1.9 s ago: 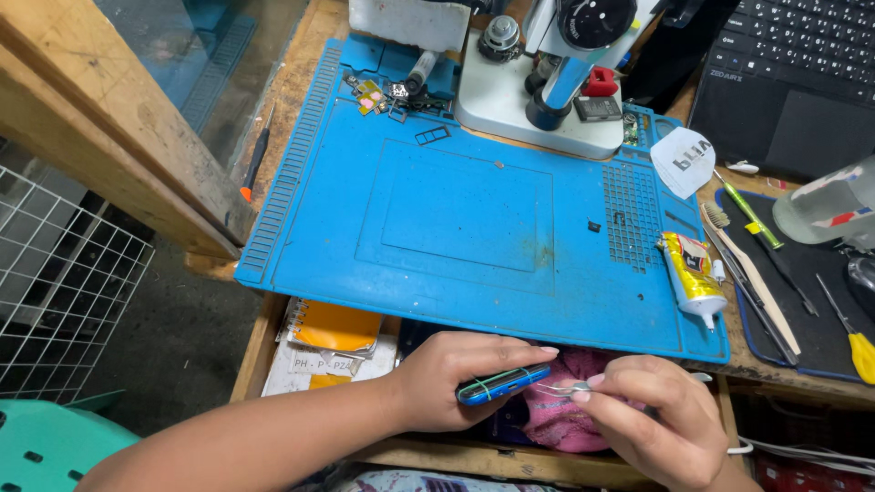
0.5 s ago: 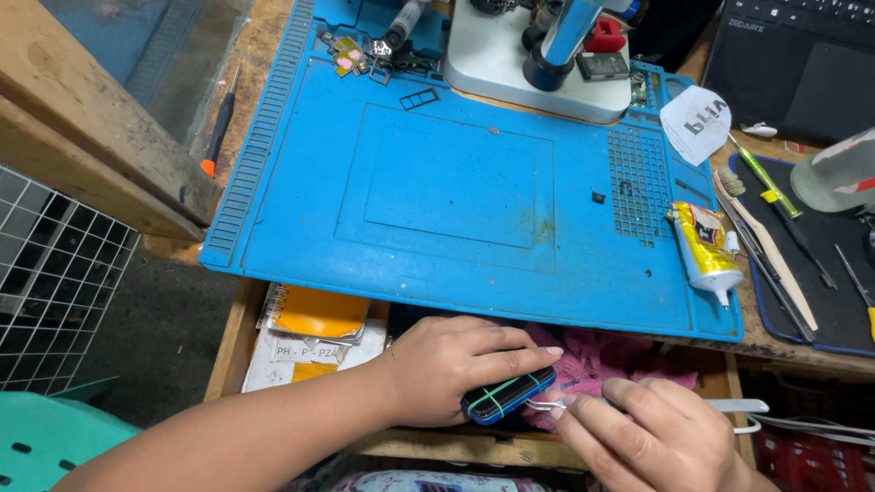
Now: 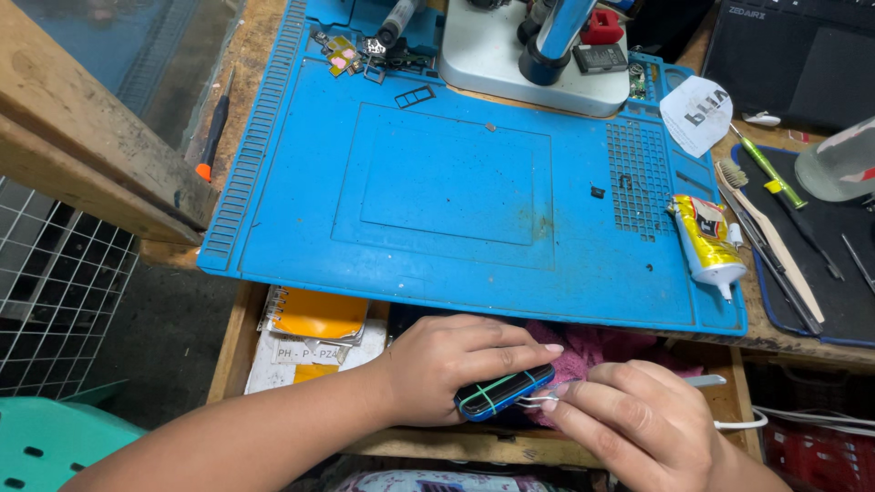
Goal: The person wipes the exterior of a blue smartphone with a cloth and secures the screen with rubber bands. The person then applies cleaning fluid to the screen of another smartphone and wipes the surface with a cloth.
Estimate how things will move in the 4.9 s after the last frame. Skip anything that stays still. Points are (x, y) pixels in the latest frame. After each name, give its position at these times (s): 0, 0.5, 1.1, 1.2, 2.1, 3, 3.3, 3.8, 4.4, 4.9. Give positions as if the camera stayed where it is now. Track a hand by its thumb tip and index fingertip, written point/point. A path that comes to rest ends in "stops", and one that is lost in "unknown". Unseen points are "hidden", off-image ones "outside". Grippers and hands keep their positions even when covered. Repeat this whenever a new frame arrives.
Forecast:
blue smartphone with green rubber bands: (505, 392) (506, 398) (504, 398) (505, 401) stops
curved metal tweezers: (618, 392) (605, 392) (595, 389) (600, 392) (653, 395) (668, 404) (640, 387) (655, 397) (660, 399) (665, 399)
left hand: (515, 390)/(557, 350) (522, 403)/(559, 362) (523, 404)/(560, 364) (521, 403)/(562, 365) (512, 405)/(560, 369) (519, 409)/(563, 373) (522, 413)/(569, 375) (517, 408)/(564, 370) stops
right hand: (568, 429)/(555, 396) (563, 418)/(558, 396) (551, 413)/(555, 395) (561, 416)/(569, 400) (595, 434)/(595, 407) (618, 442)/(597, 412) (591, 422)/(600, 396) (615, 437)/(605, 407) (601, 432)/(595, 410) (603, 424)/(599, 408)

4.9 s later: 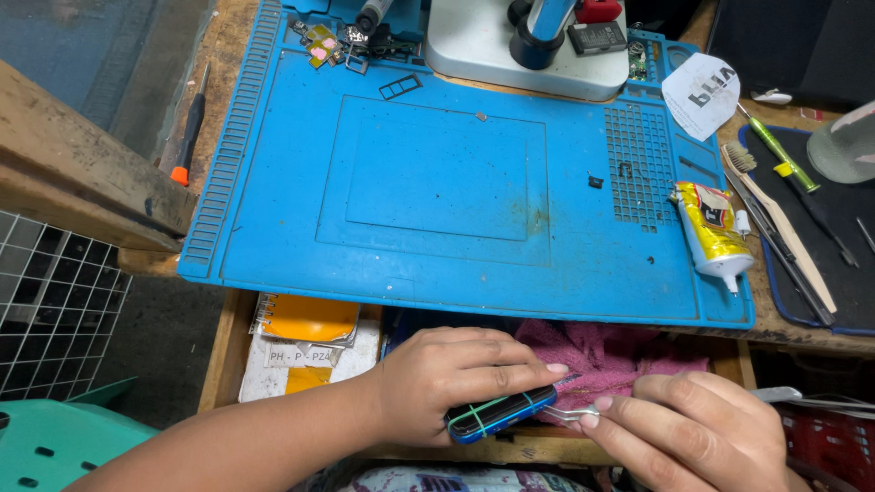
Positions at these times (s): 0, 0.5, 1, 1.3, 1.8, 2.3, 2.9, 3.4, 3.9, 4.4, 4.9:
blue smartphone with green rubber bands: (502, 413) (504, 410) (505, 407) (505, 408) (499, 413) (501, 415) (500, 407) (502, 396) (500, 402) (496, 395) (497, 395)
curved metal tweezers: (666, 405) (669, 405) (678, 407) (671, 402) (620, 387) (624, 387) (654, 400) (671, 411) (634, 385) (621, 390) (622, 381)
left hand: (515, 415)/(564, 372) (519, 409)/(560, 365) (522, 414)/(558, 361) (506, 417)/(552, 359) (513, 413)/(557, 362) (514, 416)/(556, 364) (518, 402)/(558, 356) (500, 400)/(550, 345) (515, 401)/(555, 357) (510, 394)/(548, 349) (505, 398)/(548, 349)
right hand: (601, 430)/(596, 415) (604, 440)/(594, 413) (617, 436)/(591, 410) (620, 447)/(593, 404) (573, 410)/(584, 395) (586, 412)/(592, 390) (596, 435)/(592, 408) (603, 435)/(585, 402) (578, 409)/(583, 390) (584, 408)/(594, 393) (589, 396)/(601, 380)

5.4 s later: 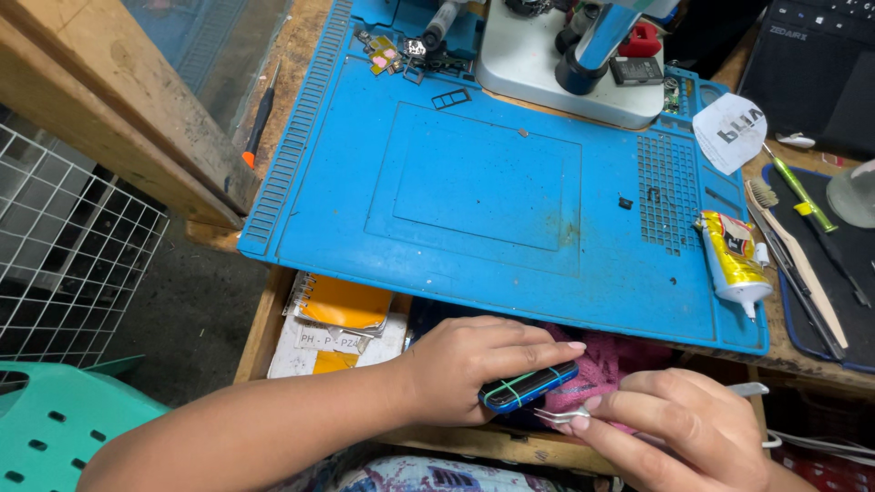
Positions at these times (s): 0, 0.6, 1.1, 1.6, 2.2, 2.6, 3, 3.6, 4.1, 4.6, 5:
curved metal tweezers: (648, 405) (646, 397) (650, 398) (656, 402) (670, 415) (633, 393) (666, 409) (654, 396) (647, 397) (629, 391) (620, 388)
left hand: (529, 395)/(580, 349) (530, 391)/(580, 345) (532, 390)/(577, 340) (527, 388)/(576, 338) (515, 380)/(575, 338) (518, 386)/(578, 339) (516, 389)/(576, 342) (515, 387)/(577, 339) (512, 388)/(577, 340) (516, 392)/(576, 346) (527, 403)/(576, 349)
right hand: (594, 438)/(587, 411) (582, 419)/(582, 402) (589, 419)/(582, 401) (598, 428)/(581, 402) (608, 431)/(583, 410) (578, 419)/(583, 398) (599, 444)/(587, 412) (601, 437)/(593, 401) (594, 438)/(580, 399) (576, 423)/(580, 401) (581, 425)/(584, 408)

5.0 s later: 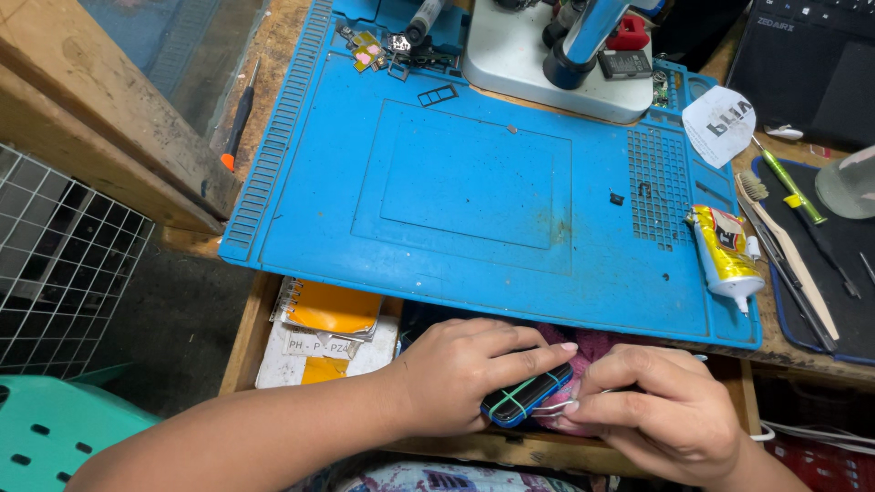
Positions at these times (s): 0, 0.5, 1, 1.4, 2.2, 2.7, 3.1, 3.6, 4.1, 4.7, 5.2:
blue smartphone with green rubber bands: (526, 394) (520, 378) (507, 362) (511, 383) (504, 377) (505, 380) (504, 385) (503, 390) (513, 432) (507, 468) (501, 462)
curved metal tweezers: (615, 391) (731, 399) (657, 299) (763, 224) (699, 167) (698, 162) (710, 170) stops
small black square component: (617, 198) (617, 198) (617, 198) (617, 198) (617, 198) (617, 198) (610, 204) (609, 206) (619, 182) (633, 150) (633, 150)
left hand: (522, 405)/(571, 350) (516, 385)/(565, 334) (531, 385)/(564, 329) (532, 415)/(570, 354) (525, 404)/(561, 350) (526, 408)/(564, 352) (526, 413)/(563, 357) (523, 419)/(562, 363) (530, 465)/(571, 416) outside/(556, 477) outside/(554, 468)
right hand: (576, 427)/(579, 410) (686, 396)/(729, 394) (617, 313)/(601, 281) (736, 226)/(743, 202) (657, 195)/(655, 179) (682, 180)/(651, 153) (638, 221)/(609, 192) (620, 223)/(611, 207) (531, 208)/(592, 138) (356, 290)/(368, 173) (555, 296)/(571, 199)

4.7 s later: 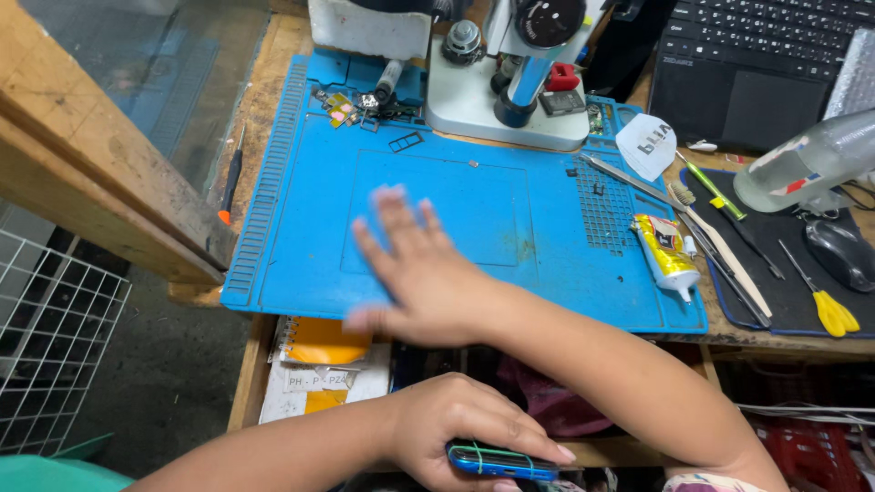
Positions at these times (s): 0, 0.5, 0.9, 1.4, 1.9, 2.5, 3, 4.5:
blue smartphone with green rubber bands: (502, 462) (496, 457) (491, 449) (488, 414) (487, 399) (480, 382) (484, 381) (477, 382)
pink cloth: (547, 396) (547, 396) (547, 396) (577, 387) (580, 283) (517, 237) (541, 260) (566, 246)
left hand: (505, 491)/(545, 461) (503, 487)/(542, 453) (504, 480)/(542, 441) (505, 438)/(543, 391) (506, 419)/(539, 371) (498, 402)/(531, 355) (501, 403)/(535, 356) (494, 402)/(531, 356)
right hand: (348, 319)/(350, 214) (523, 302)/(525, 218) (666, 320)/(653, 288) (589, 430)/(591, 406) (563, 310)/(599, 244) (478, 220)/(474, 185) (489, 212)/(507, 172) (712, 144)/(718, 141)

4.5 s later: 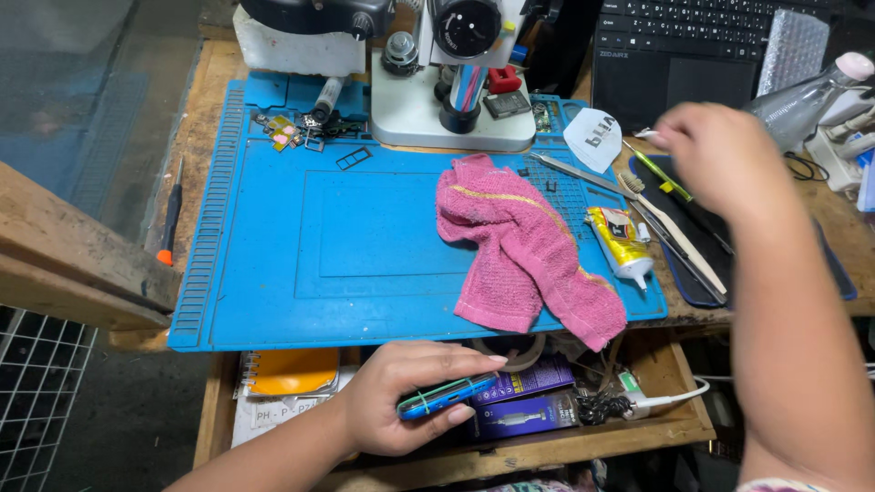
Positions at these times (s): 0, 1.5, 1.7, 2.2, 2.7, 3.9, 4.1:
blue smartphone with green rubber bands: (447, 396) (452, 399) (455, 396) (447, 401) (451, 411) (441, 422) (429, 431)
pink cloth: (522, 250) (462, 281) (441, 229) (321, 333) (254, 297) (556, 400) (556, 400)
left hand: (466, 414)/(498, 363) (473, 416)/(499, 369) (473, 416)/(500, 368) (473, 420)/(495, 378) (462, 428)/(496, 390) (456, 445)/(498, 399) (446, 466)/(487, 415)
right hand: (658, 133)/(664, 129) (428, 235)/(413, 212) (394, 174)/(390, 155) (300, 301)/(263, 283) (226, 292)/(192, 268) (807, 144)/(817, 145) (753, 124)/(763, 122)

